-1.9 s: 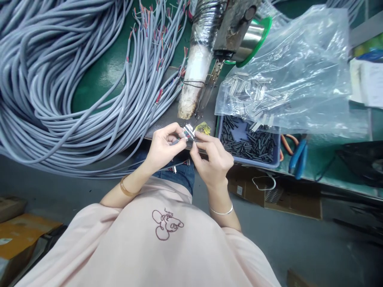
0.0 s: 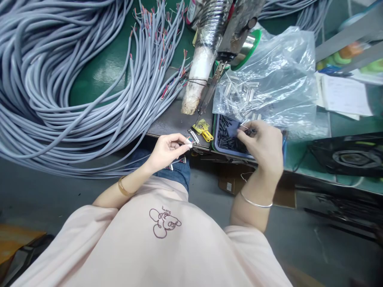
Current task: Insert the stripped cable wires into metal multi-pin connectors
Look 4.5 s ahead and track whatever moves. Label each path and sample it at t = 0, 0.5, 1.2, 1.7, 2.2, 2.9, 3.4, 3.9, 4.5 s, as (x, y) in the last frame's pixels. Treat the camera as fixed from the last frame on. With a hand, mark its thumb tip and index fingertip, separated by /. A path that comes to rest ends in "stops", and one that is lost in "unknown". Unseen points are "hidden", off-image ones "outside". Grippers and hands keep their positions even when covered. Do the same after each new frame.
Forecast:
grey cable with metal connector: (191, 139) (194, 136) (191, 141) (190, 143) (188, 132) (192, 123) (192, 126) (190, 128) (192, 122)
left hand: (197, 148)/(188, 148) (196, 146)/(193, 147) (189, 157)/(190, 148) (191, 155)/(188, 153) (192, 139)/(181, 139) (196, 129)/(186, 128) (194, 132)/(184, 130) (192, 133)/(183, 132) (196, 127)/(184, 127)

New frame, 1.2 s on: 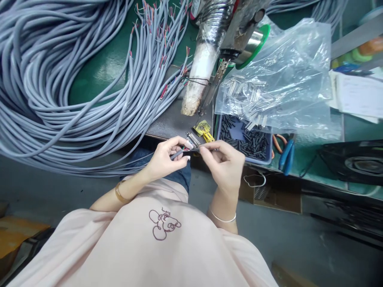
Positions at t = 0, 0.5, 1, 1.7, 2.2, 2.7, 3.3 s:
grey cable with metal connector: (191, 143) (189, 146) (187, 134) (191, 125) (191, 128) (189, 130) (191, 124)
left hand: (188, 159)/(189, 150) (190, 158)/(187, 156) (191, 141)/(179, 141) (195, 132)/(185, 130) (194, 134)/(184, 132) (191, 135)/(182, 134) (195, 129)/(183, 128)
right hand: (200, 147)/(198, 151) (195, 146)/(191, 143) (222, 144)/(225, 139) (200, 134)/(203, 138) (200, 134)/(199, 139) (217, 139)/(220, 137) (201, 132)/(199, 135)

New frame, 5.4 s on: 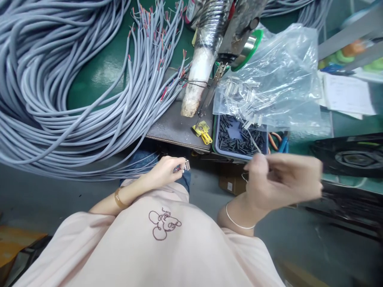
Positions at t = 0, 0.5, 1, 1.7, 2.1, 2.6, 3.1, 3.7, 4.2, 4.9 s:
grey cable with stripped wires: hidden (157, 102) (181, 144) (185, 140) (189, 144) (187, 144) (186, 143) (188, 144) (187, 137) (188, 131)
metal multi-pin connector: hidden hidden (265, 134) (261, 138) (256, 138) (246, 139) (241, 140) (215, 138) (201, 137) (198, 132)
thin solder wire: (254, 142) hidden hidden hidden (245, 122) (240, 125) (241, 127) hidden hidden hidden
left hand: (178, 171)/(180, 175) (160, 108)/(156, 95) (187, 147)/(183, 143) (187, 142)/(183, 142) (195, 147)/(187, 145) (193, 149)/(185, 145) (191, 147)/(185, 143) (197, 147)/(186, 148) (197, 141)/(185, 141) (197, 134)/(186, 136)

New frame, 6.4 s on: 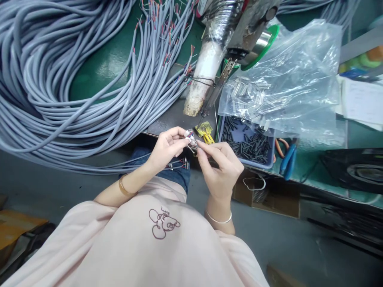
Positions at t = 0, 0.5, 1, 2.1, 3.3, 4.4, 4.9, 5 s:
grey cable with stripped wires: (187, 138) (190, 142) (189, 138) (189, 132) (191, 127) (191, 134) (190, 129) (189, 128)
metal multi-pin connector: (193, 140) (196, 138) (198, 137) (199, 134) (201, 129) (199, 133) (199, 129) (198, 129)
left hand: (196, 142)/(188, 141) (202, 148)/(186, 144) (200, 142)/(185, 142) (195, 137)/(186, 135) (197, 133)/(188, 133) (201, 140)/(187, 138) (200, 134)/(186, 133) (200, 134)/(185, 134)
right hand: (199, 148)/(193, 142) (199, 148)/(200, 152) (202, 144)/(202, 148) (201, 144)/(199, 148) (201, 138)/(201, 142) (202, 141)/(202, 145) (200, 138)/(200, 143) (200, 138)/(200, 142)

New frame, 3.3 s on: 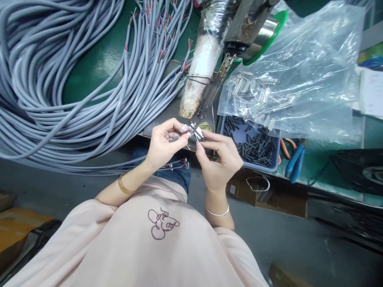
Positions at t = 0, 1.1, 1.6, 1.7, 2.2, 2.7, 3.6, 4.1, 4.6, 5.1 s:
grey cable with stripped wires: (186, 130) (186, 138) (185, 132) (184, 131) (185, 133) (183, 137) (181, 136) (183, 132) stops
left hand: (192, 136)/(183, 137) (196, 144)/(182, 142) (195, 138)/(181, 137) (195, 137)/(180, 137) (193, 138)/(180, 137) (189, 143)/(180, 140) (192, 144)/(180, 141) (193, 137)/(180, 136) (190, 138)/(182, 137) (189, 138)/(184, 137)

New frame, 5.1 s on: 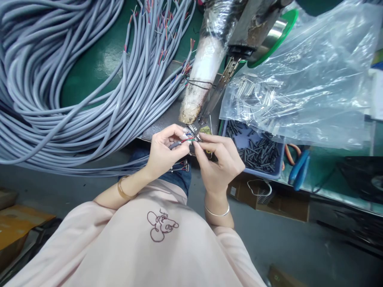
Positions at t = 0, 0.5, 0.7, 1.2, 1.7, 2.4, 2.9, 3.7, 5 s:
grey cable with stripped wires: (186, 137) (187, 140) (187, 143) (182, 146) (181, 147) (179, 150) (181, 148) (182, 149) (186, 137)
metal multi-pin connector: (193, 132) (193, 137) (193, 139) (192, 145) (191, 146) (191, 149) (192, 148) (192, 147) (195, 139)
thin solder wire: hidden hidden hidden (229, 147) (208, 133) hidden hidden hidden hidden
left hand: (190, 144)/(185, 143) (191, 147)/(184, 147) (190, 150)/(184, 148) (184, 156)/(180, 149) (183, 153)/(178, 151) (180, 155)/(176, 152) (188, 154)/(177, 151) (190, 156)/(177, 152) (192, 142)/(181, 141)
right hand: (195, 142)/(195, 147) (194, 146)/(195, 155) (197, 148)/(195, 156) (241, 178)/(257, 174) (194, 155)/(194, 160) (195, 158)/(193, 164) (195, 156)/(196, 161) (196, 157)/(196, 162) (198, 149)/(197, 157)

